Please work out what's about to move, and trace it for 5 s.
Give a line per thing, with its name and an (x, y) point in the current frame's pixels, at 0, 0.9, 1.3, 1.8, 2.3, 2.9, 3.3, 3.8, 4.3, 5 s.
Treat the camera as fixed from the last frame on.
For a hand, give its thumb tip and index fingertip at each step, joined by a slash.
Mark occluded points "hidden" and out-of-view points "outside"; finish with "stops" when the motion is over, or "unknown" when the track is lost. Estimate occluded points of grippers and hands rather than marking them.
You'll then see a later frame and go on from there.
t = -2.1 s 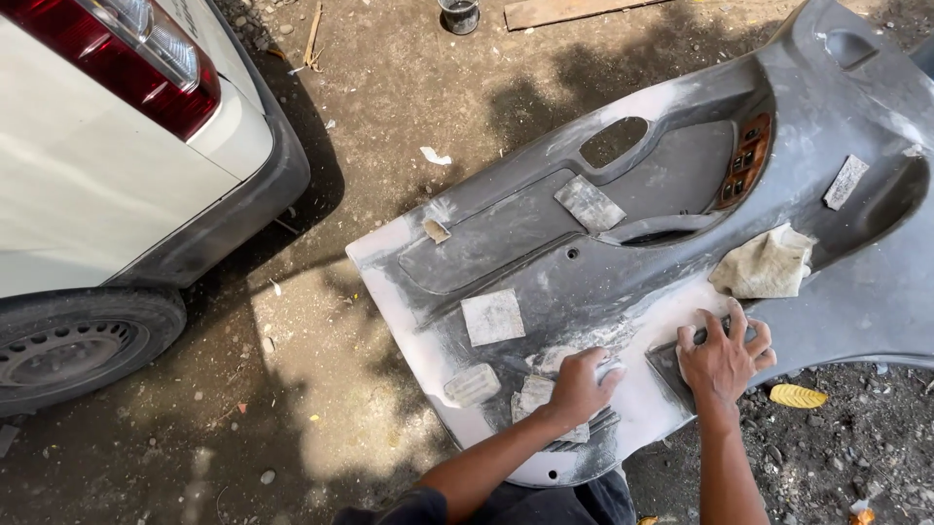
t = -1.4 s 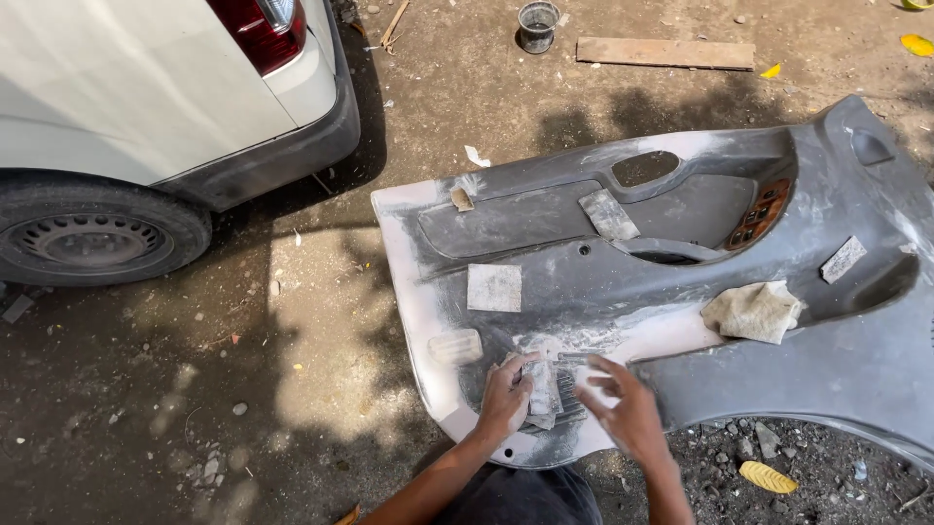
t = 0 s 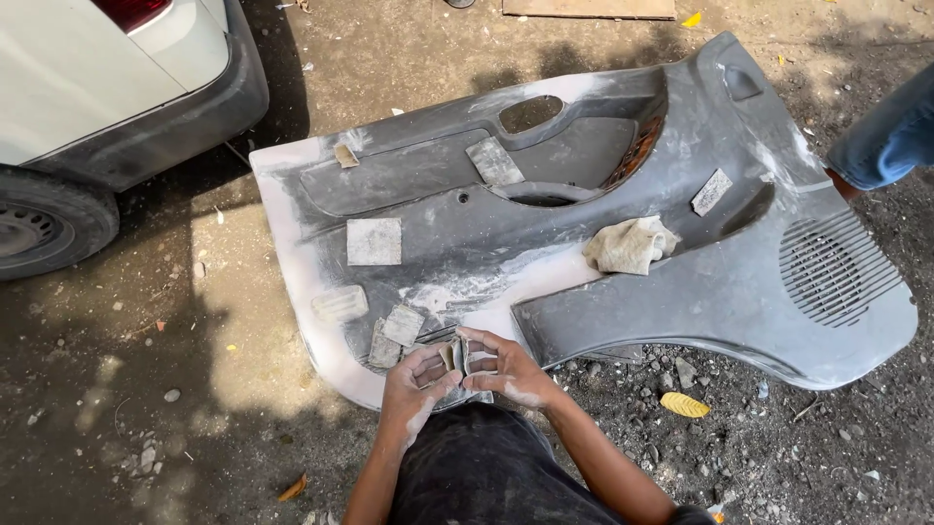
folded gray sandpaper piece: (457, 357) (408, 334) (334, 350) (349, 387) (363, 413) (329, 413) (273, 418) (244, 420) (238, 415) (346, 427)
left hand: (458, 374)/(446, 345) (362, 349)/(348, 336) (323, 374)/(318, 345) (336, 399)/(342, 370) (346, 419)/(354, 394) (316, 419)/(330, 399) (258, 403)/(274, 401) (239, 404)/(248, 406) (256, 392)/(259, 396) (305, 348)/(299, 306)
right hand: (469, 386)/(459, 329) (416, 346)/(427, 347) (337, 363)/(338, 342) (346, 395)/(350, 370) (356, 406)/(360, 387) (324, 390)/(331, 394) (270, 391)/(278, 395) (244, 388)/(256, 399) (206, 449)/(204, 405) (331, 437)/(355, 426)

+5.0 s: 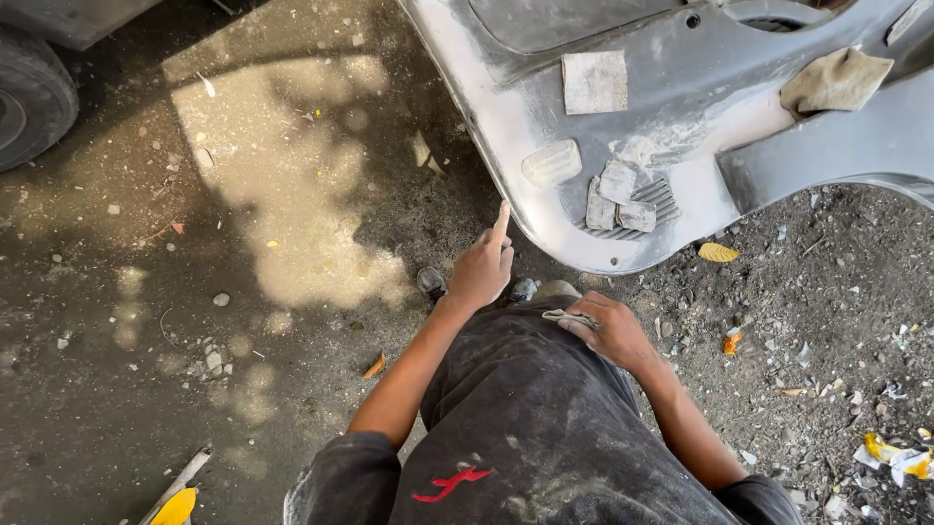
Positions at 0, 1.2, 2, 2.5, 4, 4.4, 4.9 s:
folded gray sandpaper piece: (569, 318) (600, 282) (589, 262) (564, 251) (533, 238) (550, 250) (536, 235)
left hand: (510, 248)/(497, 202) (518, 230)/(510, 219) (561, 259)/(562, 256) (538, 253)/(544, 249) (520, 219)/(535, 230) stops
right hand: (564, 329)/(571, 316) (596, 291)/(596, 273) (577, 269)/(575, 255) (554, 257)/(555, 244) (538, 246)/(545, 232) (541, 254)/(549, 243) (533, 248)/(541, 237)

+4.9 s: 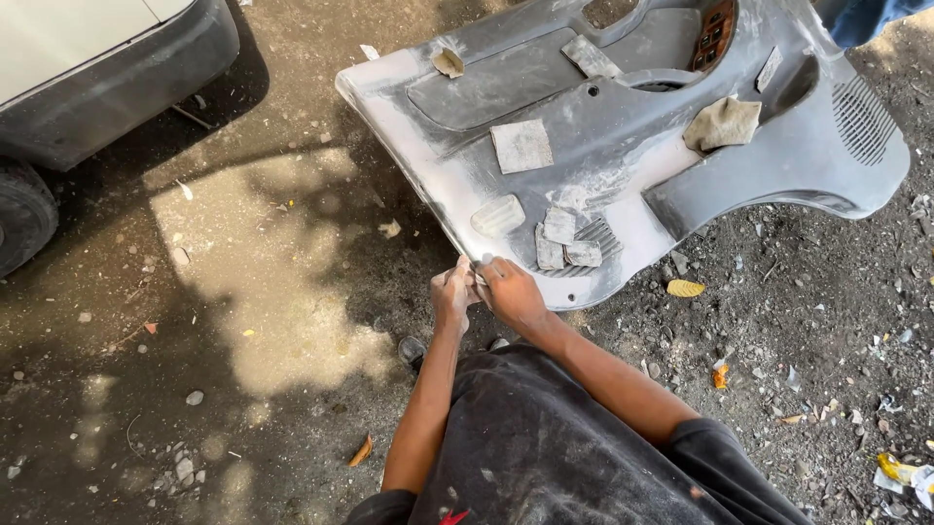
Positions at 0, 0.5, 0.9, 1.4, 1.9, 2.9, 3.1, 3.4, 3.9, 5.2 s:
folded gray sandpaper piece: (480, 274) (473, 263) (504, 261) (543, 264) (549, 270) (502, 278) (504, 277) (505, 291) (491, 281) (505, 274)
left hand: (461, 259)/(476, 269) (457, 262)/(478, 275) (463, 273)/(471, 275) (496, 288)/(481, 265) (466, 262)/(472, 261) (472, 254)/(486, 260) (471, 253)/(485, 261) (470, 258)/(482, 264) (466, 258)/(476, 263) (459, 249)/(474, 247)
right hand: (478, 286)/(485, 276) (469, 275)/(477, 261) (491, 266)/(497, 250) (524, 269)/(530, 257) (533, 271)/(540, 261) (494, 278)/(498, 272) (499, 284)/(498, 271) (500, 300)/(495, 286) (495, 293)/(484, 279) (489, 277)/(491, 266)

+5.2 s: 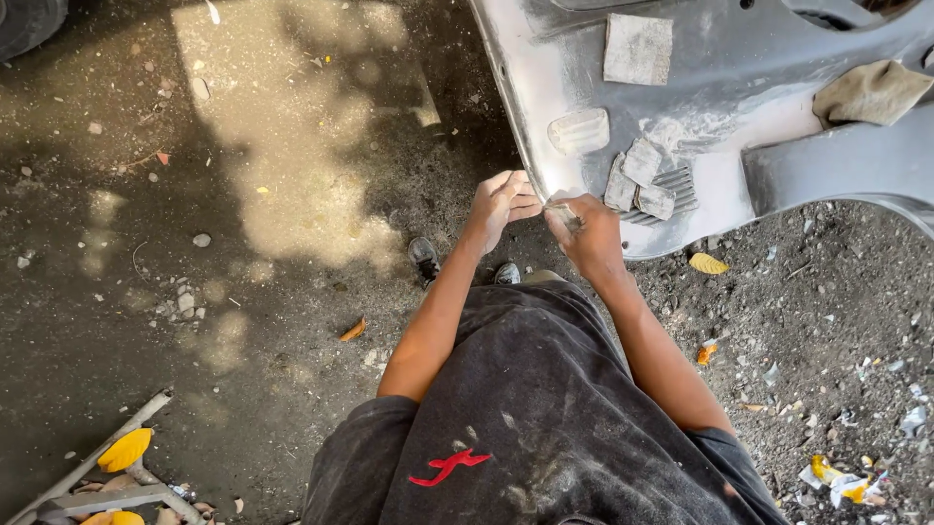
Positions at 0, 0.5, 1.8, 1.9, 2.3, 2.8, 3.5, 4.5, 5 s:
folded gray sandpaper piece: (565, 216) (572, 228) (656, 135) (610, 106) (501, 1) (490, 5) outside outside outside
left hand: (519, 175)/(534, 177) (528, 174)/(535, 176) outside/(491, 23) outside/(487, 16) outside/(485, 11) (482, 33)/(487, 19) (485, 51)/(491, 43) (458, 22)/(485, 33) (437, 7)/(482, 28)
right hand: (546, 215)/(551, 203) (555, 226)/(558, 220) (638, 123)/(649, 117) (591, 97)/(601, 91) outside outside outside outside outside

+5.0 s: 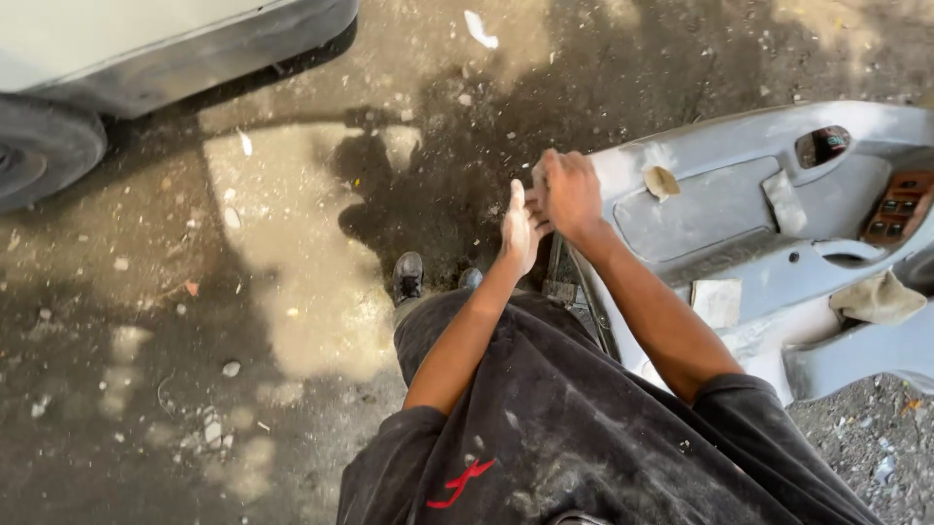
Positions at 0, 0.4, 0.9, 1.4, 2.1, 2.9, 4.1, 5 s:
folded gray sandpaper piece: (540, 178) (548, 165) (542, 165) (559, 171) (540, 174) (480, 175) (504, 170) (519, 195)
left hand: (517, 181)/(552, 190) (512, 184)/(564, 194) (521, 177)/(563, 196) (511, 180)/(568, 199) (556, 200)/(528, 161) (496, 186)/(479, 191) (523, 186)/(496, 172) (531, 195)/(504, 176)
right hand: (544, 170)/(553, 161) (550, 169)/(555, 153) (537, 156)/(545, 148) (546, 162)/(561, 155) (550, 158)/(544, 162) (513, 142)/(535, 168) (523, 143)/(544, 162) (524, 140)/(546, 166)

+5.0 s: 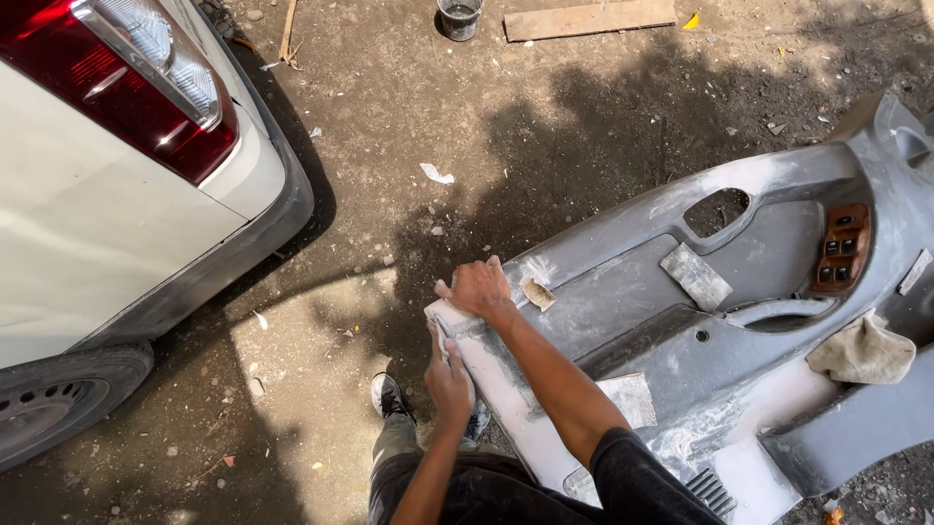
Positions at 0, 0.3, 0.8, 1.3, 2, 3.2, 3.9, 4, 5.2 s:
folded gray sandpaper piece: (439, 337) (437, 333) (445, 333) (442, 325) (432, 301) (423, 306) (415, 306) (428, 319) (429, 323)
left hand: (446, 336)/(426, 321) (446, 337)/(426, 318) (455, 338)/(431, 317) (453, 335)/(423, 321) (448, 317)/(426, 311) (442, 326)/(418, 315) (413, 320)/(404, 295) (435, 329)/(421, 305) (433, 326)/(421, 312)
right hand: (436, 286)/(464, 301) (434, 282)/(456, 288) (441, 284)/(463, 285) (439, 283)/(462, 283) (438, 281)/(458, 278) (437, 274)/(457, 279) (433, 273)/(452, 277) (433, 273)/(452, 278) (433, 276)/(455, 284)

